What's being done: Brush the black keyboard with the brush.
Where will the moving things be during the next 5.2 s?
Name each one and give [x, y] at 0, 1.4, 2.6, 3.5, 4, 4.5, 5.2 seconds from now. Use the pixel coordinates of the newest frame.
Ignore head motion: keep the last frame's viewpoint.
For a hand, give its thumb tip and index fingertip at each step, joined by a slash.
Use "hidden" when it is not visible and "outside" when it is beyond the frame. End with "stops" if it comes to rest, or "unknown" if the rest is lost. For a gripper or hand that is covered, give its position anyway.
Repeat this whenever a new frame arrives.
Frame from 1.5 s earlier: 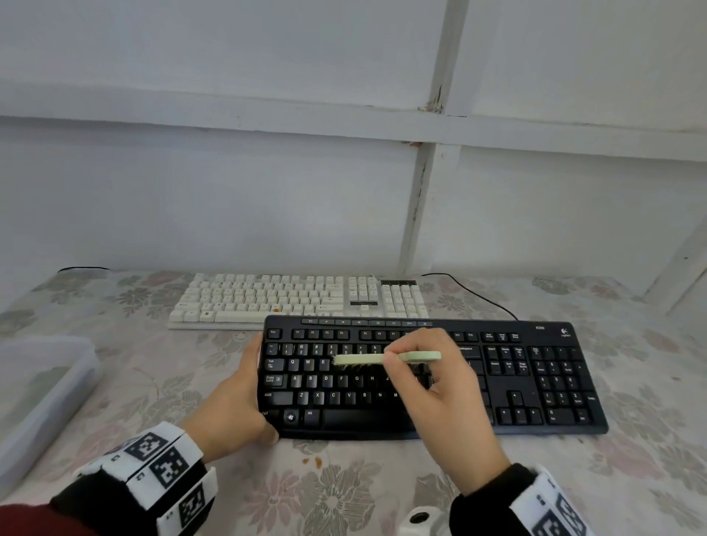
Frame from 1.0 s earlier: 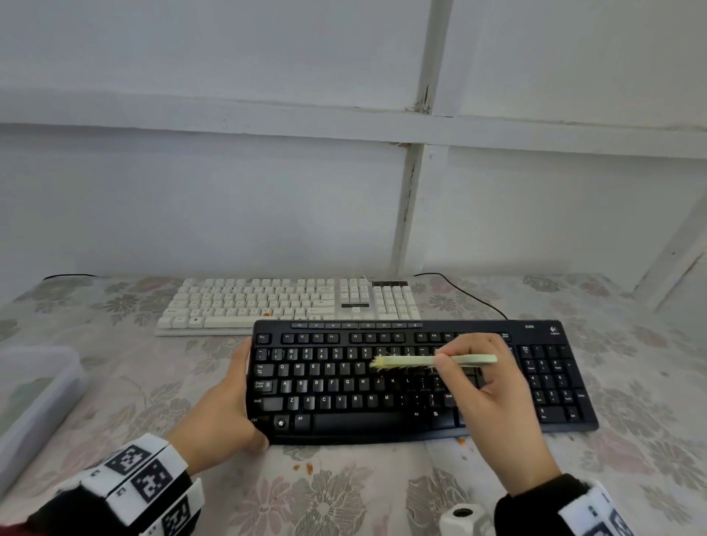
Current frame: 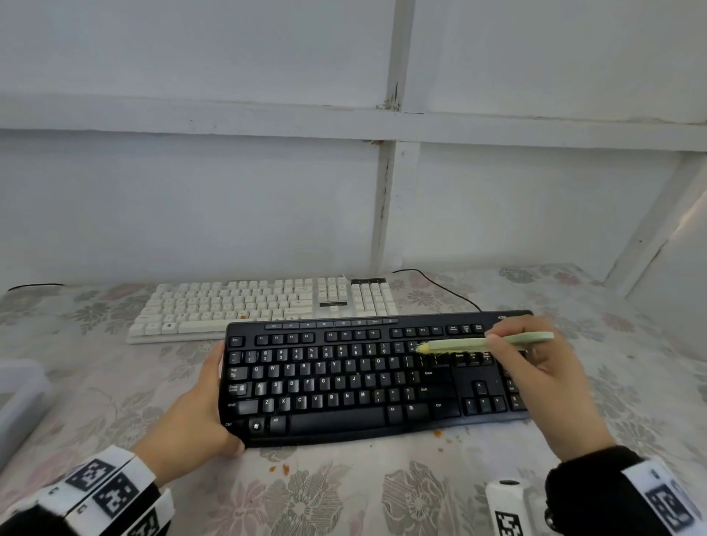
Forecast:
green hand brush with yellow bristles: [481, 345] [576, 343] [276, 373] [321, 373] [387, 370] [448, 362] [479, 363]
right hand: [488, 339]/[491, 338] [585, 331]/[593, 335] [274, 365]/[271, 369] [325, 369]/[321, 376] [395, 363]/[394, 373] [455, 353]/[454, 365] [488, 354]/[489, 365]

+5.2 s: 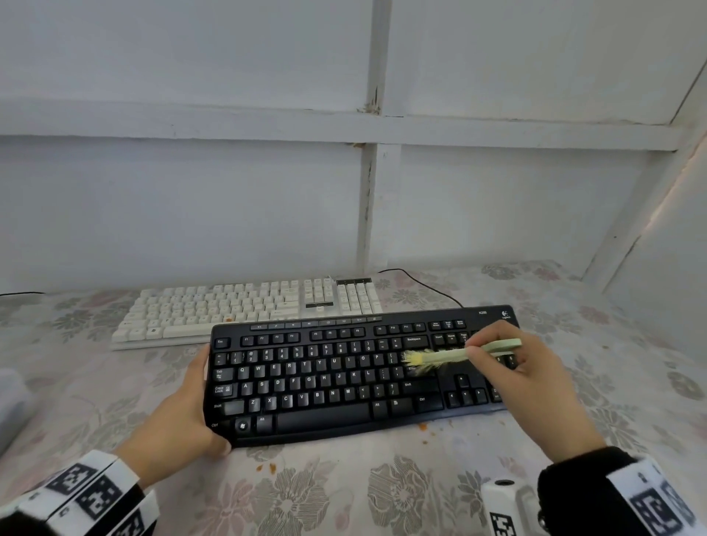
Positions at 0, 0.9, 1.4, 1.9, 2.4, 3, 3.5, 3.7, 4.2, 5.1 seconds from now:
green hand brush with yellow bristles: [457, 356] [547, 347] [572, 338] [376, 364] [223, 404] [235, 405] [259, 398] [287, 390] [330, 386] [426, 380]
left hand: [226, 446]/[228, 338] [227, 446]/[229, 337] [227, 447]/[228, 339] [226, 446]/[227, 337] [237, 434]/[222, 335] [232, 437]/[223, 336] [228, 442]/[225, 335] stops
right hand: [466, 347]/[466, 358] [556, 335]/[556, 334] [581, 330]/[581, 328] [373, 364]/[371, 374] [219, 399]/[216, 396] [235, 400]/[231, 399] [258, 391]/[256, 397] [289, 381]/[286, 391] [335, 384]/[330, 396] [433, 376]/[430, 365]

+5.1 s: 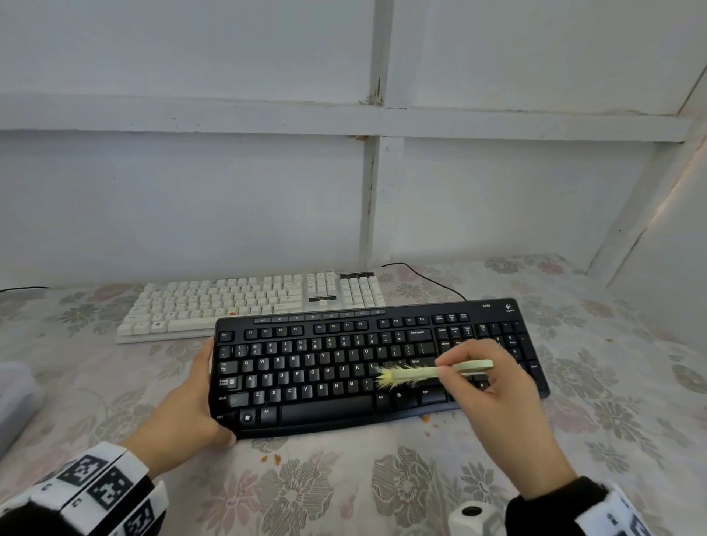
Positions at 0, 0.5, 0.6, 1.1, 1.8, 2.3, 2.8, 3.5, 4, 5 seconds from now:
green hand brush with yellow bristles: [430, 372] [465, 365] [473, 366] [537, 357] [571, 338] [253, 414] [266, 401] [311, 398] [370, 390] [480, 375]
right hand: [437, 368]/[434, 357] [472, 363]/[469, 363] [480, 362]/[479, 356] [548, 355]/[550, 354] [572, 334]/[571, 329] [256, 421]/[250, 403] [266, 392]/[267, 393] [312, 393]/[309, 388] [375, 386]/[370, 377] [485, 369]/[483, 372]

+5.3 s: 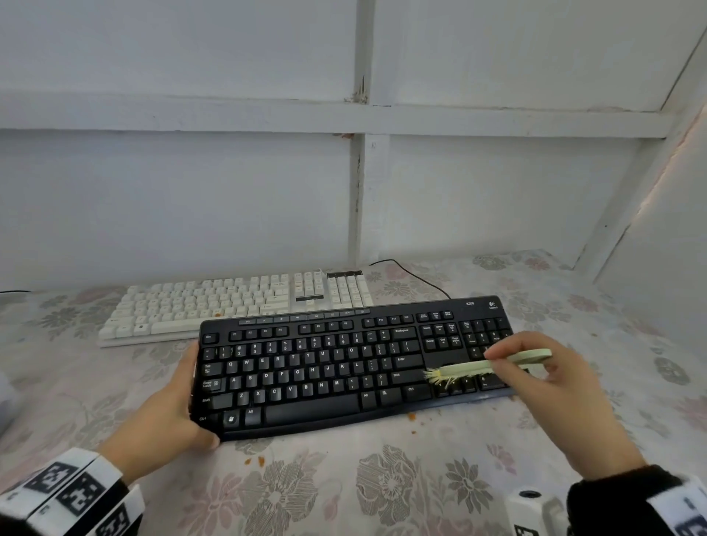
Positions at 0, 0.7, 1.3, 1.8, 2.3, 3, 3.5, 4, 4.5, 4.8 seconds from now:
green hand brush with yellow bristles: [484, 367] [523, 365] [543, 345] [249, 445] [245, 443] [310, 438] [372, 422] [436, 407] [499, 397] [491, 394]
left hand: [217, 439]/[218, 330] [215, 437]/[221, 332] [216, 443]/[215, 333] [206, 446]/[219, 332] [211, 443]/[218, 330] [206, 438]/[214, 336] [203, 442]/[215, 334] [205, 444]/[216, 333] [201, 443]/[219, 336] [198, 440]/[219, 340]
right hand: [494, 357]/[490, 360] [536, 356]/[532, 349] [545, 340]/[542, 330] [229, 483]/[222, 456] [221, 494]/[218, 459] [313, 464]/[297, 445] [380, 441]/[364, 434] [440, 423]/[433, 425] [507, 406]/[503, 405] [502, 401]/[499, 404]

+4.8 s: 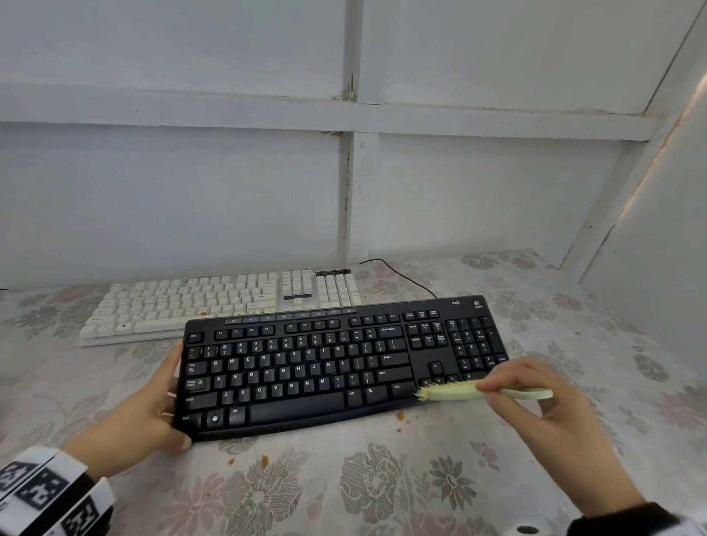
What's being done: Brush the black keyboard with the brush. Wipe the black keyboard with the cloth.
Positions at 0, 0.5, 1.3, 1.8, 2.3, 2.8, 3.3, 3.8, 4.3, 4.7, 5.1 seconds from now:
black keyboard: [346, 367] [345, 368] [343, 373] [332, 394] [335, 394] [333, 393] [333, 395] [334, 390] stops
green hand brush with yellow bristles: [474, 391] [530, 378] [580, 375] [546, 370] [587, 381] [584, 403] [483, 391] [31, 349] outside outside outside
left hand: [181, 441]/[203, 339] [178, 445]/[204, 338] [176, 457]/[196, 348] [152, 485]/[184, 379] [165, 502]/[198, 403] [179, 481]/[167, 402] [134, 508]/[154, 397] outside outside outside outside
right hand: [485, 399]/[481, 402] [545, 376]/[541, 376] [580, 375]/[576, 366] [555, 385]/[548, 375] [654, 381]/[585, 343] [686, 435]/[594, 378] [554, 433]/[495, 354] outside outside outside outside

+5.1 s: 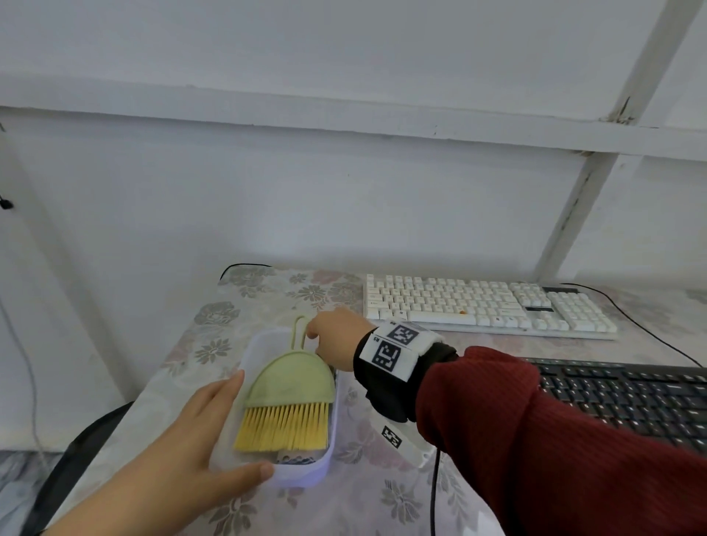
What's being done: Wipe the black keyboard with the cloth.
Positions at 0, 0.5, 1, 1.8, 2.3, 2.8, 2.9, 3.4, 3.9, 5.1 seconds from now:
grey cloth: [320, 448] [323, 365] [331, 343] [611, 340] outside [664, 370] [641, 375] [627, 377] [595, 370] outside
left hand: [258, 489]/[251, 356] [264, 478]/[261, 349] [266, 479]/[270, 354] [488, 424]/[446, 333] [558, 411]/[536, 357] [626, 480]/[513, 368] [621, 478]/[517, 369] [550, 460]/[525, 377] [540, 451]/[534, 378] [552, 458]/[495, 367]
right hand: [323, 337]/[317, 334] [318, 369]/[321, 352] [335, 329]/[326, 314] [580, 302]/[575, 282] [641, 334]/[641, 320] [564, 350]/[535, 336] [553, 351]/[527, 344] [525, 349]/[530, 359] [513, 347]/[496, 340] outside/[693, 354]

